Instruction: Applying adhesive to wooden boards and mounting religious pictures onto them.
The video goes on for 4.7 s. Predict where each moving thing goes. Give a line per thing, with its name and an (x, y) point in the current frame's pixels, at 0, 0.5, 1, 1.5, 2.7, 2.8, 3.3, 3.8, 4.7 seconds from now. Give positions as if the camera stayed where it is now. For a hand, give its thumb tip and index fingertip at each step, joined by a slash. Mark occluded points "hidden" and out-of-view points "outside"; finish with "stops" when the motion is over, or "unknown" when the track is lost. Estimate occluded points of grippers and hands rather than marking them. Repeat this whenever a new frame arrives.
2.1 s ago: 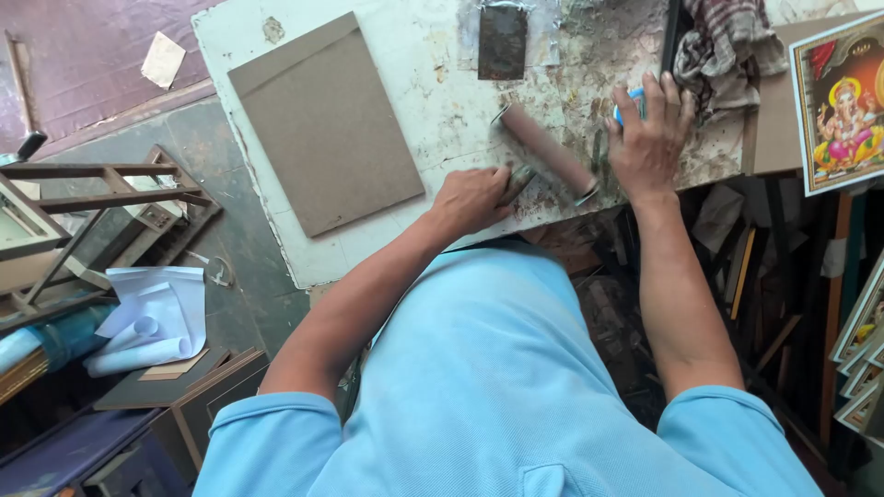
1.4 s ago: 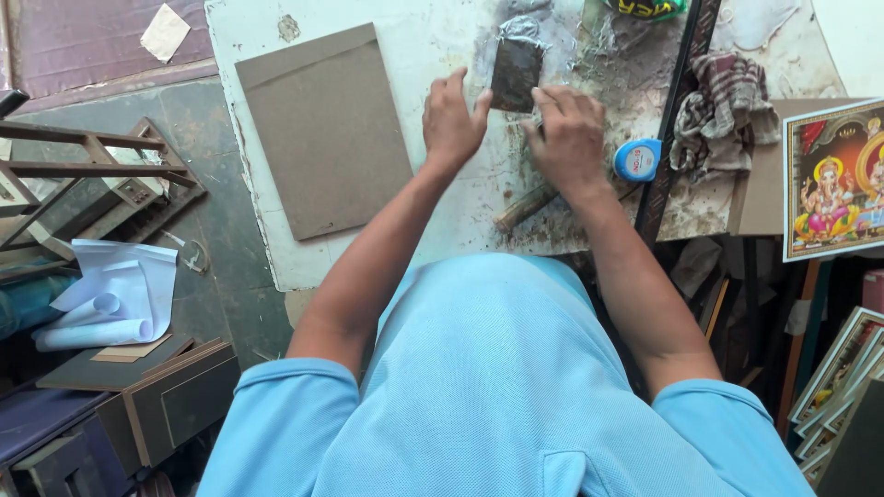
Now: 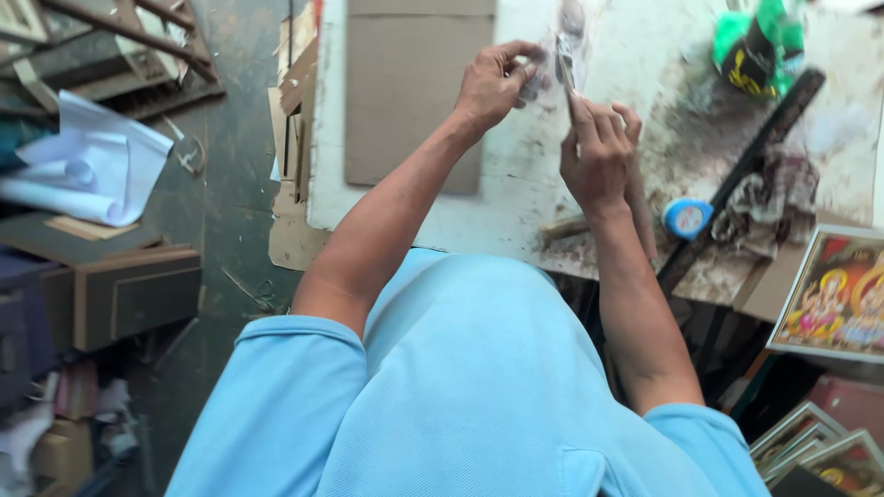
brown rectangular MDF board: (417, 86) (417, 86) (417, 86) (417, 86) (417, 86) (417, 86) (417, 86) (417, 86) (408, 67)
small dark flat scraper card: (566, 80) (437, 42) (399, 134) (391, 7) (437, 82) (470, 86) (552, 180) (589, 192) (487, 115)
clear plastic sheet smeared with glue: (559, 48) (418, 30) (441, 25) (441, 25) (441, 25) (441, 25) (448, 17) (532, 2) (626, 43)
left hand: (531, 66)/(540, 54) (369, 40)/(376, 28) (392, 53)/outside (384, 50)/outside (365, 13)/outside (362, 6)/outside outside outside (353, 107)/(328, 77)
right hand: (574, 123)/(571, 94) (468, 66)/(466, 51) (409, 166)/(398, 147) (402, 14)/outside (443, 105)/(431, 88) (474, 102)/(471, 90) (558, 188)/(552, 185) (597, 199)/(592, 190) (499, 108)/(494, 107)

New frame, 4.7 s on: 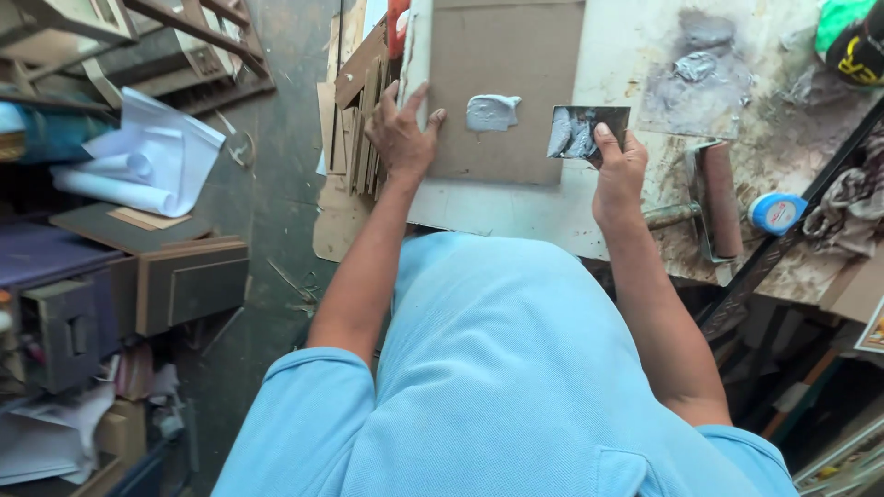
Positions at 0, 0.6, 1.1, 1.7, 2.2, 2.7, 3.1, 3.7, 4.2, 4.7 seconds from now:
brown rectangular MDF board: (503, 80) (500, 83) (515, 74) (539, 85) (538, 79) (534, 68) (538, 80) (540, 70) (531, 72) (539, 75)
small dark flat scraper card: (588, 133) (546, 161) (626, 176) (619, 123) (582, 63) (469, 81) (473, 47) (436, 113) outside (510, 52)
left hand: (444, 117)/(422, 87) (428, 161)/(427, 140) (402, 106)/(388, 94) (446, 140)/(474, 122) (428, 126)/(476, 116) (431, 124)/(484, 115) (436, 127)/(491, 120) (443, 121)/(489, 122) (429, 123)/(483, 113) (435, 120)/(487, 110)
right hand: (601, 126)/(595, 124) (556, 158)/(554, 152) (638, 173)/(632, 165) (644, 118)/(632, 107) (583, 61)/(590, 63) (477, 91)/(471, 70) (485, 47)/(472, 33) (447, 98)/(434, 86) outside (525, 45)/(525, 49)

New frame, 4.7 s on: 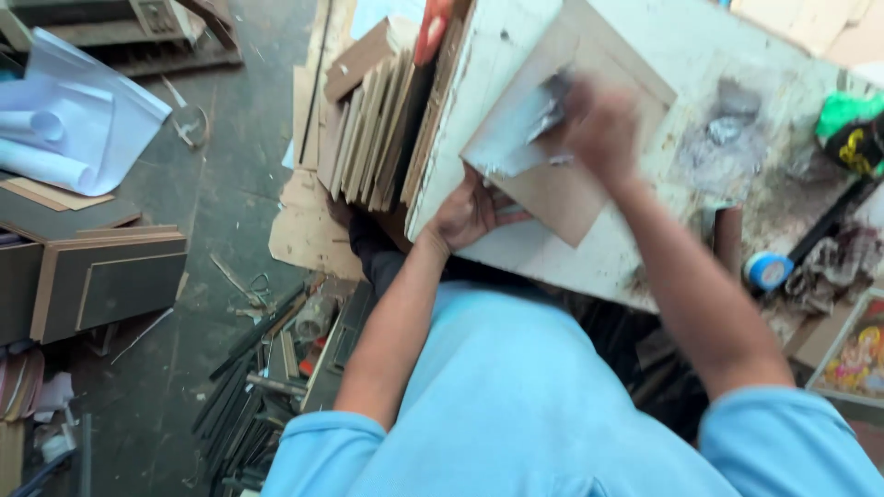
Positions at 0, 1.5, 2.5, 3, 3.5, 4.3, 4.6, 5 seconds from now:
brown rectangular MDF board: (569, 121) (548, 107) (548, 110) (549, 109) (554, 96) (551, 112) (553, 112) (543, 119)
small dark flat scraper card: (555, 99) (496, 216) (618, 119) (617, 131) (539, 188) (581, 200) (595, 204) (613, 209)
left hand: (465, 151)/(515, 148) (468, 147)/(508, 145) (474, 157)/(510, 152) (473, 154)/(509, 150) (474, 146)/(511, 143) (478, 152)/(517, 155) (478, 156)/(507, 149) (514, 138)/(546, 134)
right hand: (572, 97)/(570, 100) (513, 218)/(494, 207) (633, 122)/(625, 108) (620, 144)/(612, 135) (564, 191)/(548, 179) (677, 103)/(667, 114) unknown

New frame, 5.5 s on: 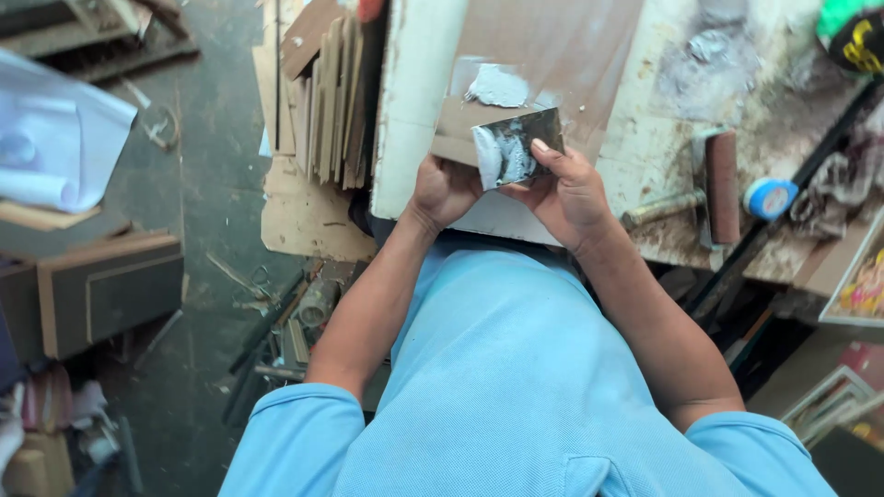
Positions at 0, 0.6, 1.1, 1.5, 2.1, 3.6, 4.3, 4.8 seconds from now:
brown rectangular MDF board: (541, 69) (518, 62) (513, 49) (520, 67) (519, 63) (504, 67) stops
small dark flat scraper card: (518, 148) (450, 67) (396, 135) (466, 71) (498, 43) (546, 68) (509, 189) (519, 203)
left hand: (448, 132)/(488, 120) (406, 128)/(464, 108) (417, 123)/(472, 109) (408, 126)/(480, 116) (409, 126)/(475, 112) (419, 124)/(473, 110) (427, 125)/(477, 119) (440, 130)/(479, 118)
right hand: (541, 140)/(519, 130) (466, 75)/(450, 55) (424, 134)/(404, 116) (473, 86)/(464, 73) (508, 64)/(500, 51) (556, 94)/(541, 84) (526, 174)/(519, 161) (537, 197)/(520, 188)

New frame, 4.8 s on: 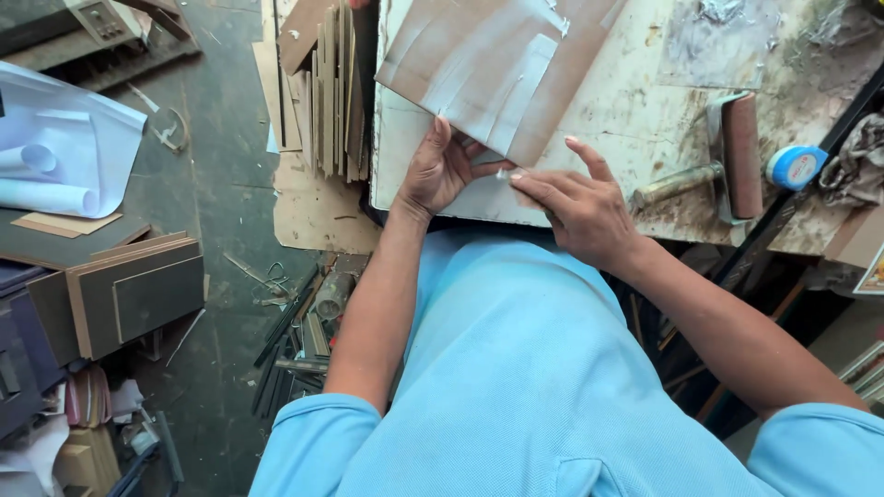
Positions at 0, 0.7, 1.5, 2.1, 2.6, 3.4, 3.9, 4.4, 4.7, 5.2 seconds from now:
brown rectangular MDF board: (500, 48) (504, 39) (515, 49) (515, 48) (515, 53) (519, 49) (509, 54) (515, 53) (513, 53) (508, 63)
small dark flat scraper card: (521, 189) (538, 159) outside outside outside outside outside (549, 61) (513, 79) (571, 31)
left hand: (435, 116)/(476, 100) (418, 113)/(474, 103) (411, 112)/(475, 95) (412, 116)/(485, 106) (416, 119)/(484, 102) (423, 114)/(485, 99) (423, 118)/(486, 102) (426, 121)/(487, 111) stops
right hand: (540, 182)/(521, 173) (537, 167)/(519, 157) outside unknown

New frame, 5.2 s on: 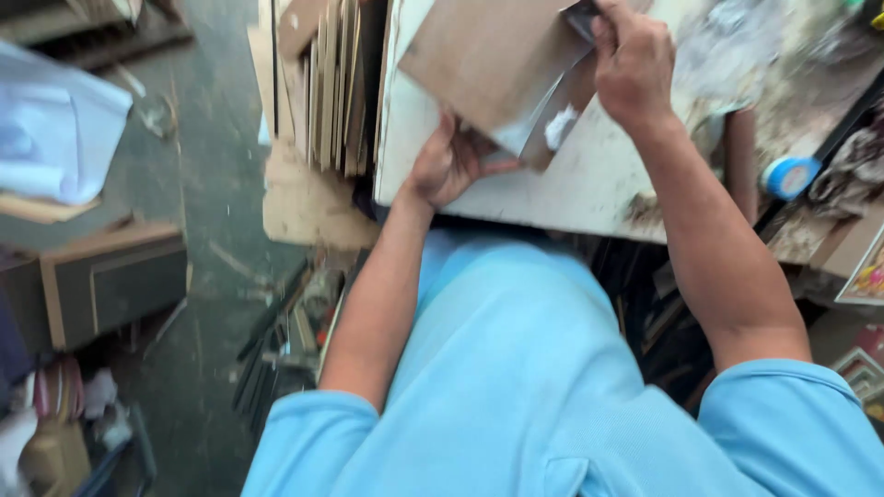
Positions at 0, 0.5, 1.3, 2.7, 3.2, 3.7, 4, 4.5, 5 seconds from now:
small dark flat scraper card: (583, 21) (571, 64) hidden (474, 51) (483, 26) (483, 27) (480, 39) (476, 31) (465, 37)
left hand: (438, 104)/(485, 90) (440, 99)/(486, 83) (447, 104)/(492, 92) (415, 98)/(483, 86) (428, 103)/(491, 89) stops
right hand: (603, 19)/(594, 14) (581, 94)/(571, 64) unknown

